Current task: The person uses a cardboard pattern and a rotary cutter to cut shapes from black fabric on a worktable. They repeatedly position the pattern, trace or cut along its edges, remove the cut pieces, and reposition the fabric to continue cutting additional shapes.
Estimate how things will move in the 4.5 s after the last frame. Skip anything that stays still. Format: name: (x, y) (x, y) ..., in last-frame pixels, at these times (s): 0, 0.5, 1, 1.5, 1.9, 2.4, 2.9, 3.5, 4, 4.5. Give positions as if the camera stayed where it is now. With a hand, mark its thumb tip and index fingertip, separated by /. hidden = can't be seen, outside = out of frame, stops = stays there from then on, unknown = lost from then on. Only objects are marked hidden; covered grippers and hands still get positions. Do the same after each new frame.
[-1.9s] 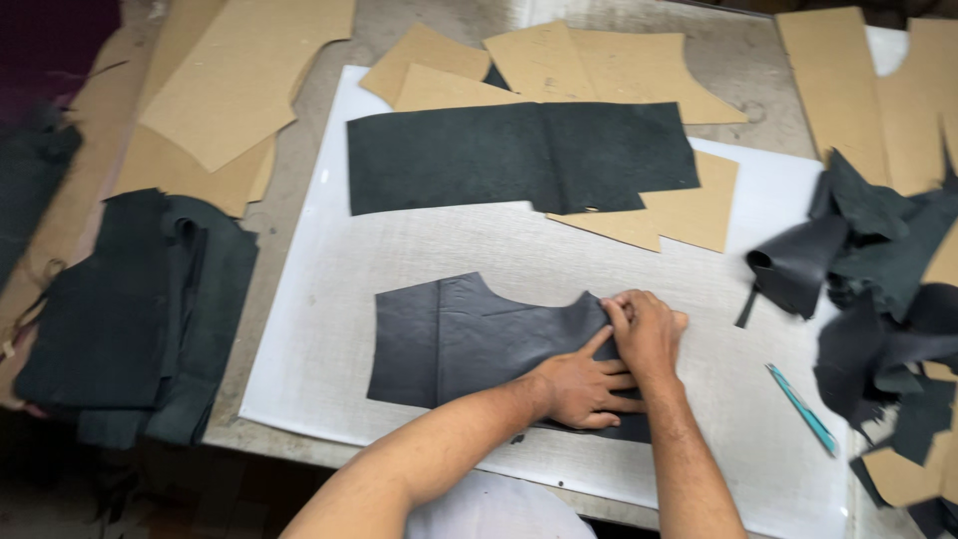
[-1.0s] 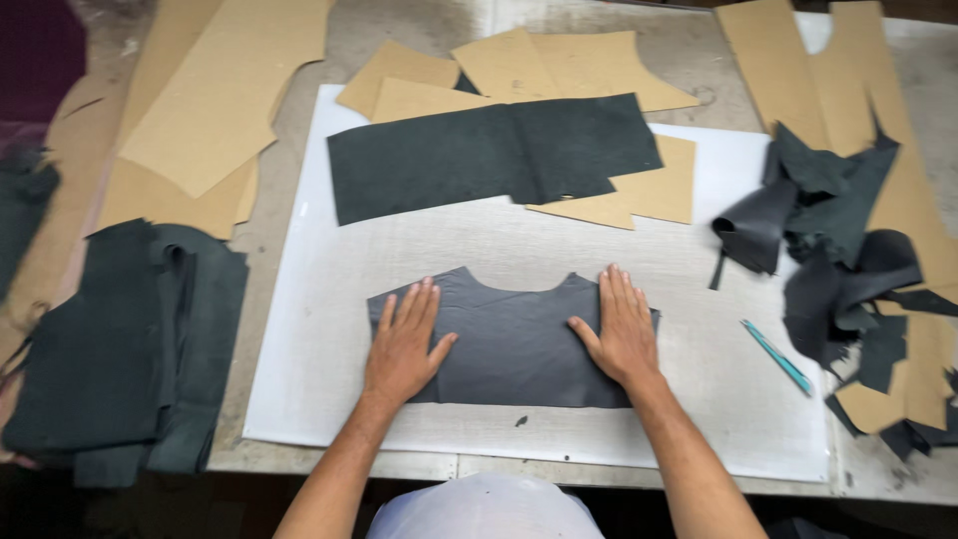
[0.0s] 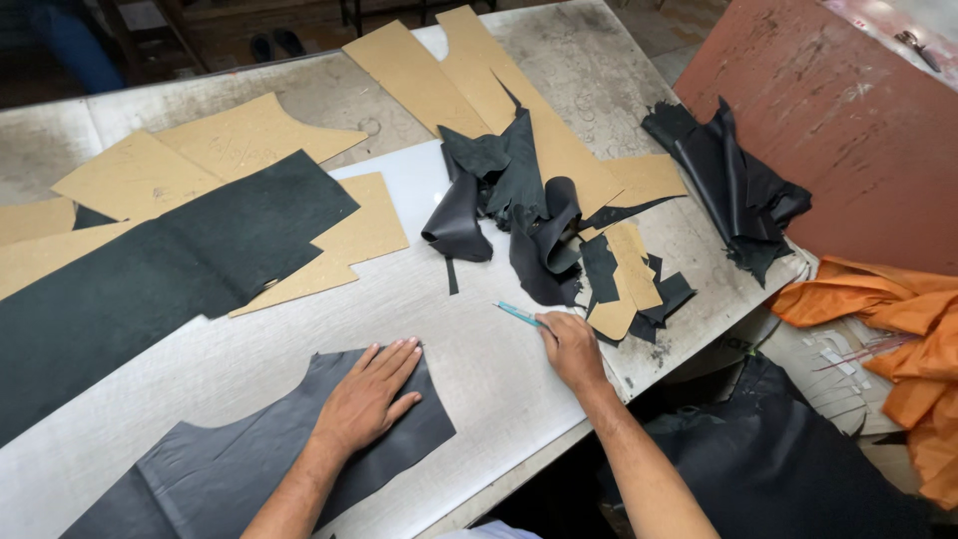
teal cutter knife: (522, 316) (653, 306) (579, 311) (439, 336) (465, 325) (453, 344) (439, 332) (364, 347) (422, 342) (474, 338)
narrow cardboard strip pattern: (635, 266) (635, 266) (502, 298) (375, 374) (375, 368) (376, 367) (372, 366) (352, 370) (362, 367) (420, 323)
left hand: (421, 399)/(415, 349) (452, 399)/(426, 338) (334, 429)/(301, 400) (425, 427)/(407, 386) (435, 435)/(405, 382) (436, 435)/(405, 381) (437, 440)/(405, 382) (437, 440)/(404, 383) (436, 439)/(404, 382) (371, 374)/(347, 335)
right hand: (541, 330)/(539, 314) (630, 303)/(659, 292) (547, 319)/(544, 308) (432, 346)/(426, 337) (452, 337)/(441, 318) (443, 362)/(439, 345) (444, 333)/(444, 341) (363, 353)/(354, 344) (412, 348)/(402, 343) (456, 350)/(465, 314)

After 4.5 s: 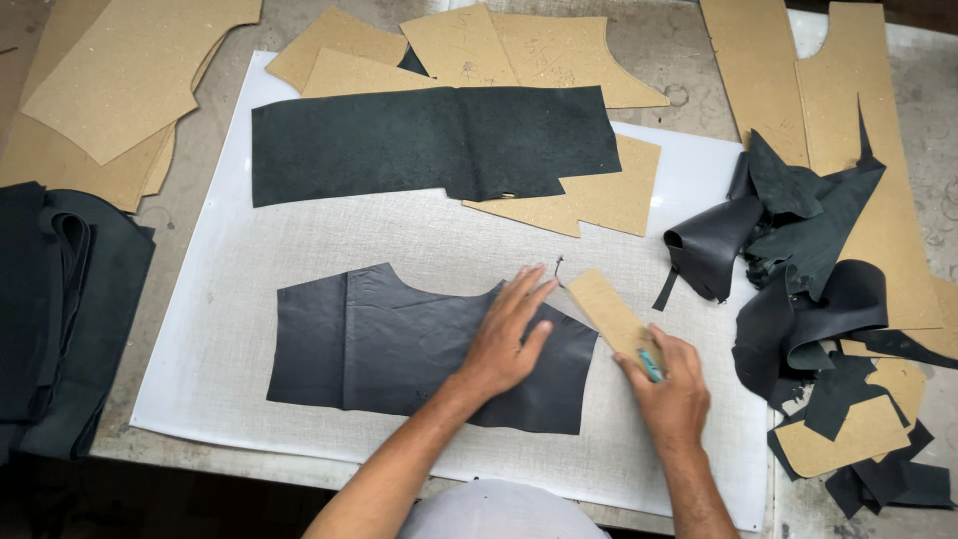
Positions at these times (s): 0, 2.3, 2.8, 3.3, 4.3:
black leather yoke panel: (434, 352) outside hidden hidden hidden
teal cutter knife: (650, 365) hidden (628, 396) (624, 282) (750, 338)
narrow cardboard strip pattern: (611, 317) hidden (706, 348) stops
ragged green-black leather scrap: (778, 217) (778, 217) (778, 217) (719, 226) (238, 252)
left hand: (545, 334)/(547, 286) outside (369, 370)/(327, 318) (430, 368)/(451, 360) (277, 253)/(250, 206)

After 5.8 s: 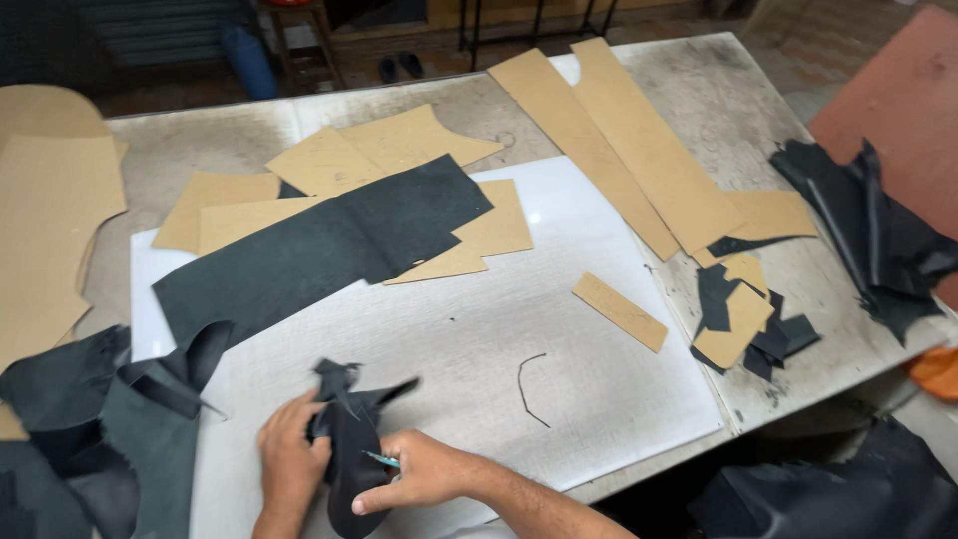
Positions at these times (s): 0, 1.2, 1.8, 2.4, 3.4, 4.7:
teal cutter knife: (383, 460) (578, 385) (575, 380) (571, 390) (594, 398) (743, 360)
black leather scrap with a hole: (353, 442) (364, 376) (403, 428) (399, 424) (413, 414) (409, 408)
left hand: (320, 435)/(321, 408) (312, 457)/(288, 461) (394, 514)/(374, 506) (290, 345)/(282, 339) (538, 473)/(492, 405) (470, 496)/(467, 482)
right hand: (363, 508)/(361, 487) (559, 376)/(559, 368) (546, 389)/(559, 396) (549, 391)/(553, 389) (569, 402)/(581, 411) (699, 351)/(749, 345)

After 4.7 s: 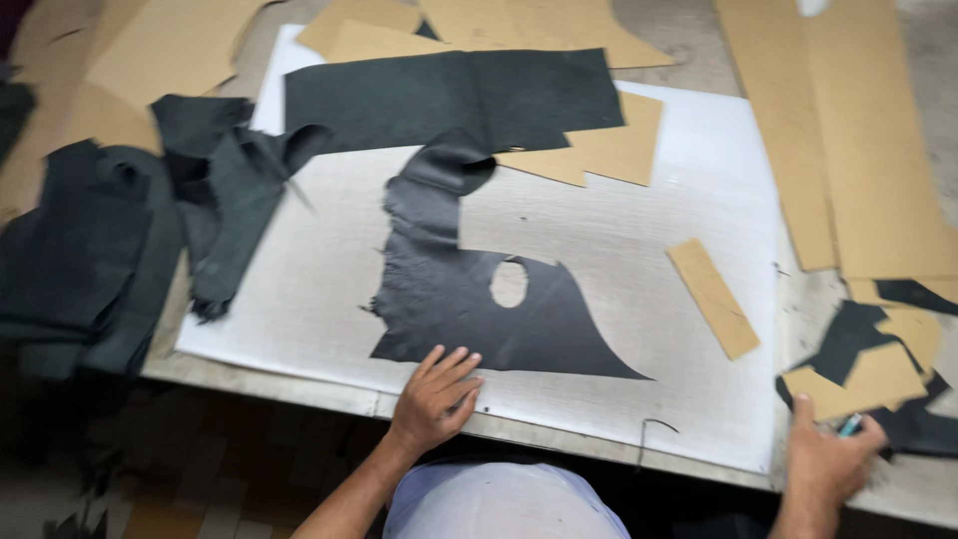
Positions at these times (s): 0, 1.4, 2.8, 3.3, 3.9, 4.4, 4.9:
teal cutter knife: (850, 427) (756, 361) (633, 390) (630, 390) (537, 324) (503, 265) (560, 303)
rounded-corner rectangular cardboard pattern: (853, 385) (690, 292) (542, 349) (539, 350) (525, 350) (549, 354) (512, 349)
green-backed rounded leather flap: (787, 392) (670, 331) (782, 302) stops
left hand: (475, 389)/(478, 377) (423, 375)/(426, 359) (489, 378)/(495, 365) (487, 378)/(492, 364) (572, 413)/(560, 363) (583, 425)/(563, 368) (579, 422)/(556, 377)
right hand: (797, 391)/(871, 416) (726, 337)/(749, 327) (606, 382)/(608, 371) (604, 386)/(604, 377) (533, 332)/(520, 316) (503, 335)/(481, 335) (535, 336)/(518, 322)

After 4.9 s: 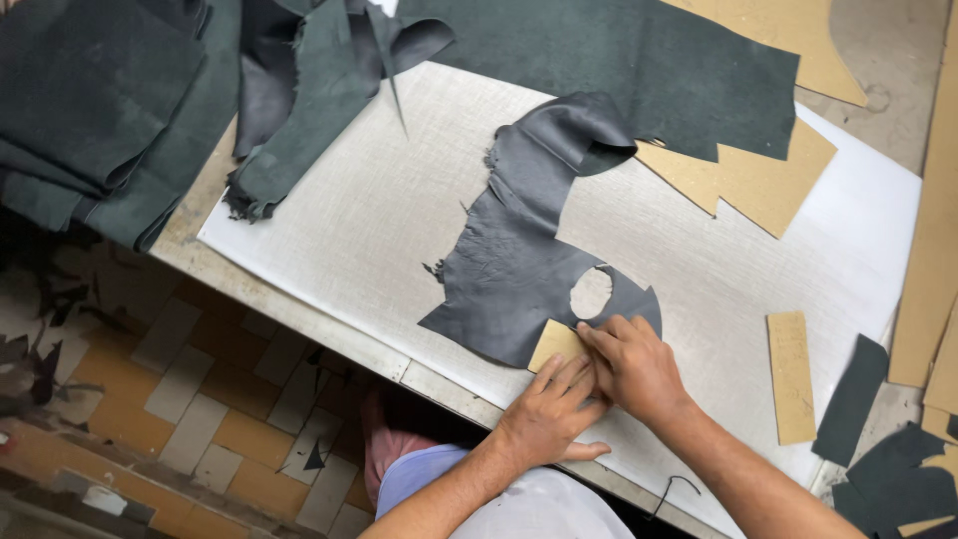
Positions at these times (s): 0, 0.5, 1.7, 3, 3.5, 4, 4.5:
teal cutter knife: (638, 328) (680, 388) (709, 430) (839, 501) outside (718, 355) (721, 347)
rounded-corner rectangular cardboard pattern: (566, 355) (591, 368) (578, 391) (576, 264) stops
green-backed rounded leather flap: (850, 400) (850, 400) (850, 400) (643, 375) (632, 322) (619, 320) (628, 318)
black rounded leather piece: (894, 484) (894, 484) (894, 484) (894, 484) (839, 501) (659, 324) (653, 322)
left hand: (606, 449)/(599, 397) (609, 461)/(633, 383) (584, 432)/(626, 398) (631, 373)/(637, 336) (625, 332)/(621, 292) (596, 327)/(583, 292) (614, 339)/(606, 301)
right hand: (597, 351)/(583, 331) (681, 394)/(680, 374) (667, 414)/(702, 397) (816, 478)/(839, 482) (856, 500)/(838, 513) (684, 340)/(701, 326) (687, 321)/(696, 324)

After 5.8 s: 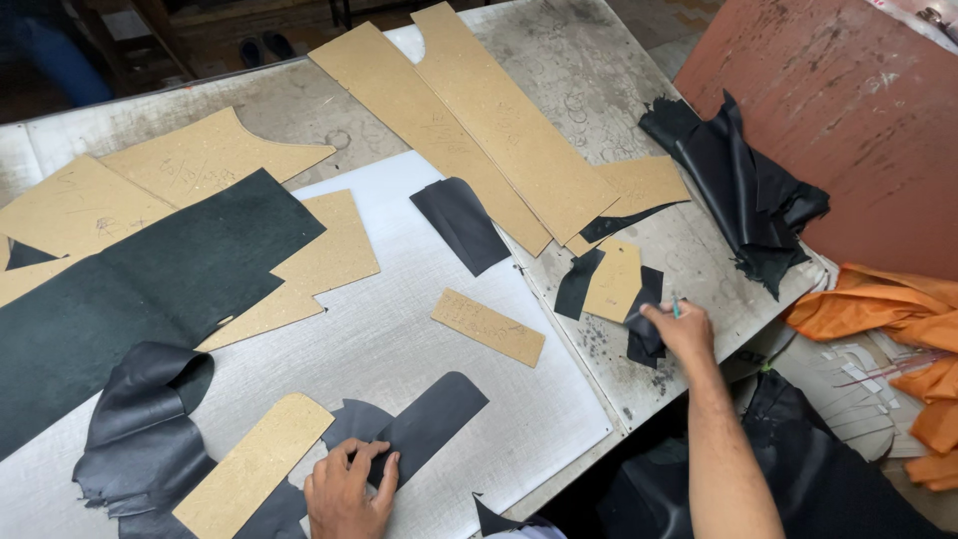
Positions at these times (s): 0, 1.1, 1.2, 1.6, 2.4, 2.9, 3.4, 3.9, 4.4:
teal cutter knife: (675, 308) (656, 310) (631, 303) (649, 325) (641, 315) (541, 372) (440, 431) (361, 493) (458, 486)
black leather scrap with a hole: (150, 457) (150, 457) (150, 457) (150, 457) (150, 457) (150, 457) (150, 457) (192, 512) (198, 498)
rounded-corner rectangular cardboard pattern: (254, 467) (254, 467) (254, 467) (254, 467) (254, 467) (270, 438) (394, 281) stops
black rounded leather flap: (431, 424) (431, 424) (431, 424) (431, 424) (448, 408) (309, 431) (377, 264) stops
small black leather strip: (645, 317) (428, 432) (422, 429) (410, 435) (418, 420) (293, 444) hidden hidden hidden
tag-shaped cardboard pattern: (614, 280) (614, 280) (614, 280) (612, 274) (573, 315) stops
left hand: (393, 465)/(383, 445) (415, 405)/(404, 384) (400, 415)/(388, 377) (393, 437)/(383, 397) (416, 441)/(400, 432) (295, 476)/(253, 442) (288, 360)/(269, 328) (250, 524)/(246, 493) outside
right hand: (646, 303)/(658, 302) (624, 308)/(651, 297) (600, 304)/(644, 300) (617, 282)/(639, 279) (611, 315)/(627, 296) (526, 375)/(513, 371) (445, 453)/(429, 422) (367, 506)/(346, 486) (460, 495)/(443, 489)

